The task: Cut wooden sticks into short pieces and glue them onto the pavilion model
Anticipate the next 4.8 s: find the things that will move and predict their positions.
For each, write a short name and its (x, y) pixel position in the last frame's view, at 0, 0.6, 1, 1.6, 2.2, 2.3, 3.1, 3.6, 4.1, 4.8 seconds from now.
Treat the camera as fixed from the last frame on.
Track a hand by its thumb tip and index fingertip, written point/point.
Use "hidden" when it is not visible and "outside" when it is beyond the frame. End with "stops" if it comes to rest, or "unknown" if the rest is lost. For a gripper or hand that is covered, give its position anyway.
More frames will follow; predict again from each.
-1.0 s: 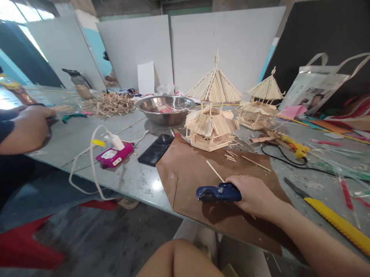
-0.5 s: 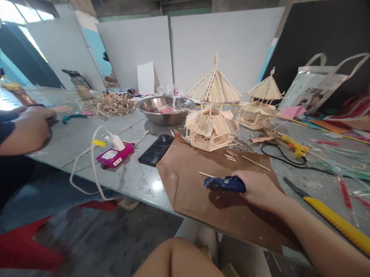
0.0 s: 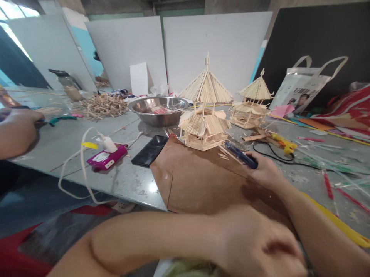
blue ratchet cutter: (240, 155) (250, 147) (272, 141) (248, 150) (245, 150) (246, 150) (256, 144) (260, 145) (267, 144) (273, 142)
long thin wooden stick: (232, 155) (231, 149) (239, 143) (205, 153) (201, 152) (201, 152) (211, 158) (231, 157) (235, 157) (239, 155)
left hand: (275, 234)/(278, 242) (234, 145)/(234, 148) (235, 148)/(231, 160) (224, 157)/(219, 159) (223, 157)/(219, 156) (224, 157)/(220, 156) (230, 157)/(230, 159) (242, 160)/(236, 164) (245, 159)/(240, 166) (241, 157)/(240, 160)
right hand: (244, 166)/(241, 157) (246, 160)/(246, 155) (253, 152)/(256, 149) (246, 160)/(247, 153) (245, 161)/(245, 152) (245, 161)/(245, 152) (249, 156)/(249, 152) (246, 158)/(246, 152) (248, 155)/(251, 150) (251, 152)/(255, 147)

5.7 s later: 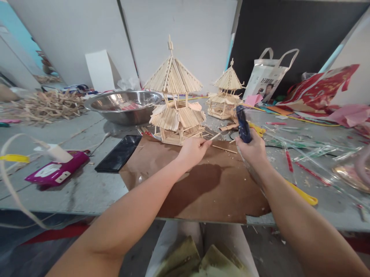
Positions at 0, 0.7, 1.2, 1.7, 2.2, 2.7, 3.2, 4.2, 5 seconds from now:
blue ratchet cutter: (243, 125) (223, 137) (219, 142) (219, 142) (218, 147) (224, 159) (225, 159) (224, 138) (228, 139)
long thin wooden stick: (209, 140) (203, 131) (207, 138) (207, 139) (203, 146) (204, 153) (205, 153) (204, 143) (196, 147)
left hand: (211, 142)/(208, 153) (205, 132)/(206, 143) (211, 137)/(205, 153) (212, 139)/(206, 154) (206, 146)/(204, 155) (207, 159)/(206, 161) (207, 156)/(205, 159) (209, 143)/(208, 150) (197, 149)/(196, 151)
right hand: (236, 138)/(238, 135) (229, 150)/(225, 138) (228, 156)/(220, 141) (226, 155)/(221, 143) (220, 142)/(227, 160) (217, 145)/(228, 168) (220, 145)/(227, 167) (227, 144)/(229, 143) unknown

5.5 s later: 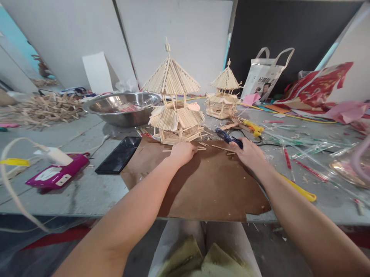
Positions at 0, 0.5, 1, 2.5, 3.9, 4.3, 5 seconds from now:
blue ratchet cutter: (229, 138) (228, 139) (227, 140) (220, 143) (219, 157) (229, 153) (234, 142)
long thin wooden stick: (184, 150) (185, 149) (184, 149) (204, 144) (199, 171) (189, 162) (191, 150)
left hand: (196, 151)/(196, 150) (197, 150)/(196, 151) (197, 149)/(197, 150) (214, 142)/(213, 148) (210, 157)/(204, 161) (202, 150)/(197, 154) (193, 152)/(187, 150)
right hand: (230, 142)/(236, 142) (229, 143)/(236, 142) (228, 144)/(235, 143) (223, 148)/(223, 144) (217, 145)/(229, 168) (227, 138)/(233, 162) (231, 142)/(240, 141)

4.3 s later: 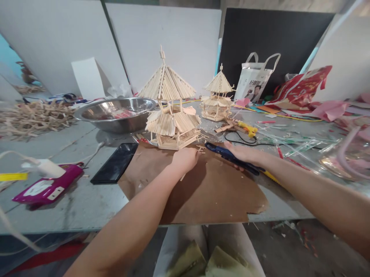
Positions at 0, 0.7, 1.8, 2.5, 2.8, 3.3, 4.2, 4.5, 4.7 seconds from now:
blue ratchet cutter: (228, 155) (231, 144) (236, 144) (236, 144) (236, 144) (232, 141) (238, 125) (246, 121) (259, 120)
long thin wooden stick: (188, 166) (190, 153) (203, 153) (203, 153) (203, 151) (200, 149) (183, 163) stops
short wooden stick piece: hidden hidden (216, 156) (210, 151) (208, 151) (204, 148) (179, 139) hidden hidden
left hand: (201, 153)/(195, 158) (192, 156)/(186, 154) (204, 157)/(206, 154) (206, 154)/(206, 158) (207, 149)/(206, 152) (205, 146)/(205, 147) (185, 136)/(187, 143) stops
right hand: (224, 141)/(231, 164) (228, 144)/(237, 142) (218, 158)/(215, 157) (211, 152)/(213, 153) (209, 152)/(211, 157) (224, 144)/(229, 147) (239, 135)/(243, 134) (241, 131)/(244, 133) (245, 129)/(251, 132)

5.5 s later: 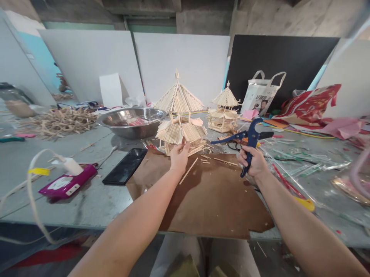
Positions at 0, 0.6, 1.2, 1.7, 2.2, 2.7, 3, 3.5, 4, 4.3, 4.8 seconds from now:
blue ratchet cutter: (250, 139) (248, 141) (246, 141) (245, 143) (243, 143) (243, 143) (242, 143) (244, 142) (241, 142) (240, 143) (246, 142)
short wooden stick piece: hidden hidden hidden hidden hidden hidden hidden (182, 143) (199, 152) (203, 156) (212, 158)
left hand: (188, 143)/(190, 149) (190, 145)/(189, 148) (173, 141)/(174, 141) (180, 144)/(181, 149) (185, 145)/(184, 148) (184, 146)/(185, 148) (182, 146)/(184, 147) (187, 145)/(188, 150) (204, 152)/(204, 157) (209, 156)/(208, 161) (214, 156)/(211, 163)
right hand: (243, 147)/(245, 150) (241, 148)/(245, 152) (240, 149)/(244, 153) (238, 150)/(241, 151) (237, 150)/(239, 151) (236, 150)/(238, 151) (236, 151)/(238, 152) (238, 151)/(240, 151) (235, 153)/(237, 155) (234, 155)/(232, 151) (239, 154)/(231, 146)

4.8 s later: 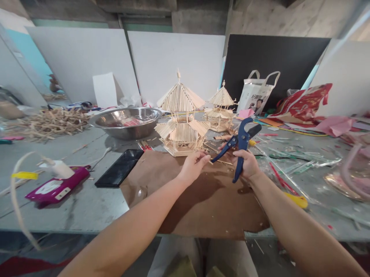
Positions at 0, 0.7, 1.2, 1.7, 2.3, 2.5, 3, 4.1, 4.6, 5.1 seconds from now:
blue ratchet cutter: (240, 142) (211, 158) stops
short wooden stick piece: (207, 158) (198, 158) stops
left hand: (209, 156)/(206, 163) (198, 147)/(199, 157) (200, 149)/(201, 156) (200, 149)/(200, 156) (201, 149)/(199, 157) (201, 149)/(199, 157) (199, 147)/(200, 157) (202, 152)/(200, 157) stops
right hand: (234, 154)/(226, 146) (217, 167)/(214, 153) (214, 166)/(214, 154) (216, 166)/(214, 154) (217, 167)/(215, 155) (217, 167)/(216, 155) (219, 168)/(216, 157) (220, 169)/(219, 161) stops

